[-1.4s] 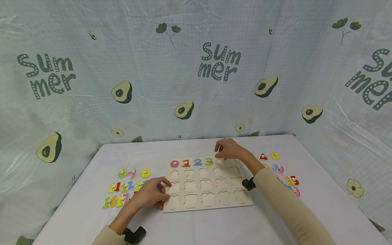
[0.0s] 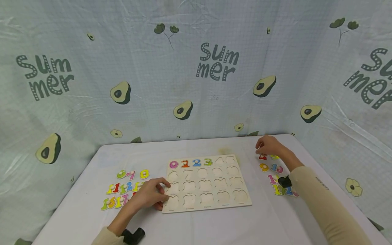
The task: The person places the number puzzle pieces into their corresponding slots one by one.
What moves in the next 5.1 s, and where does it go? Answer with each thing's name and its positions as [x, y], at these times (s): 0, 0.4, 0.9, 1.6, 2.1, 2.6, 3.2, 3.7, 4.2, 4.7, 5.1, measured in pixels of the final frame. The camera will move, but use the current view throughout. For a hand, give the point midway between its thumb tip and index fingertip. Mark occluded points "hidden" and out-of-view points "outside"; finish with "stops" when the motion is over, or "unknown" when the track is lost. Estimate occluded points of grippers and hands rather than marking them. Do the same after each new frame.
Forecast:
red number 4 puzzle piece: [263, 157] [263, 158] [263, 158] [262, 157] [256, 152] [250, 152] [239, 151] [231, 153] [223, 157] [220, 162] [219, 162]
right hand: [253, 151] [257, 155] [257, 158] [257, 156] [252, 152] [245, 152] [234, 151] [226, 153] [218, 156] [216, 161] [215, 162]

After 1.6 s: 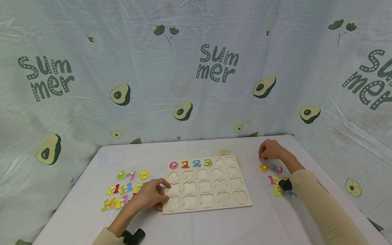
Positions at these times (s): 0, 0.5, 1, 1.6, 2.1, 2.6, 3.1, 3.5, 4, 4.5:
red number 4 puzzle piece: [262, 157] [256, 153] [250, 152] [239, 152] [230, 154] [223, 157] [220, 162] stops
right hand: [257, 156] [251, 153] [245, 152] [234, 152] [226, 153] [218, 157] [216, 161] stops

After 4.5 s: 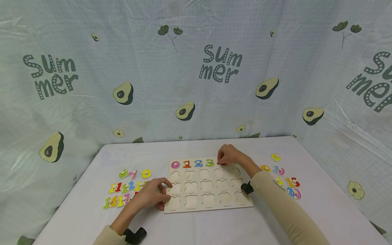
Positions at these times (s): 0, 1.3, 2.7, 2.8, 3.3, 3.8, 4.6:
right hand: [216, 163] [226, 155] [268, 153] [270, 155] [274, 158] [274, 158] [268, 154]

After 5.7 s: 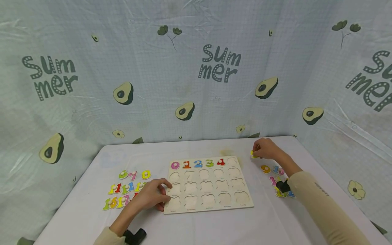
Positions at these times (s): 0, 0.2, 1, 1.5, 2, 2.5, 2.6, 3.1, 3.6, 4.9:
yellow number 5 puzzle piece: [254, 155] [250, 156] [238, 159] [233, 161] stops
left hand: [169, 194] [169, 193] [169, 194] [169, 194] [169, 194] [169, 194] [169, 193] [169, 194] [169, 193] [163, 184]
right hand: [251, 154] [247, 154] [235, 157] [231, 159] [229, 160] [228, 161] [228, 161] [228, 161] [229, 161] [241, 189]

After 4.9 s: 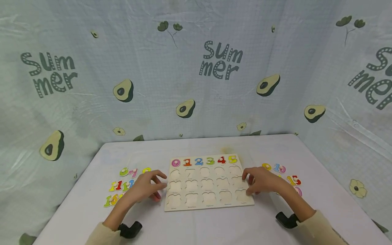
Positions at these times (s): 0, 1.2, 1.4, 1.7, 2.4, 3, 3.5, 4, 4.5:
green number 6 puzzle piece: [124, 172] [124, 172] [124, 172] [125, 171] [124, 171] [137, 165] [155, 165] [168, 167] [174, 172]
left hand: [164, 182] [122, 172] [122, 171] [122, 171] [120, 170] [135, 165] [153, 165] [164, 167] [170, 171]

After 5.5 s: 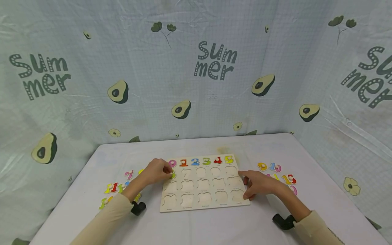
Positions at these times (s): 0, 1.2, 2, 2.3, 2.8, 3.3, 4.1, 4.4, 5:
pink number 7 puzzle piece: [129, 174] [129, 174] [129, 174] [129, 174] [129, 173] [130, 173] [133, 172] [141, 169] [163, 165]
left hand: [169, 175] [169, 175] [137, 168] [130, 170] [129, 172] [129, 172] [133, 171] [140, 167] [162, 164]

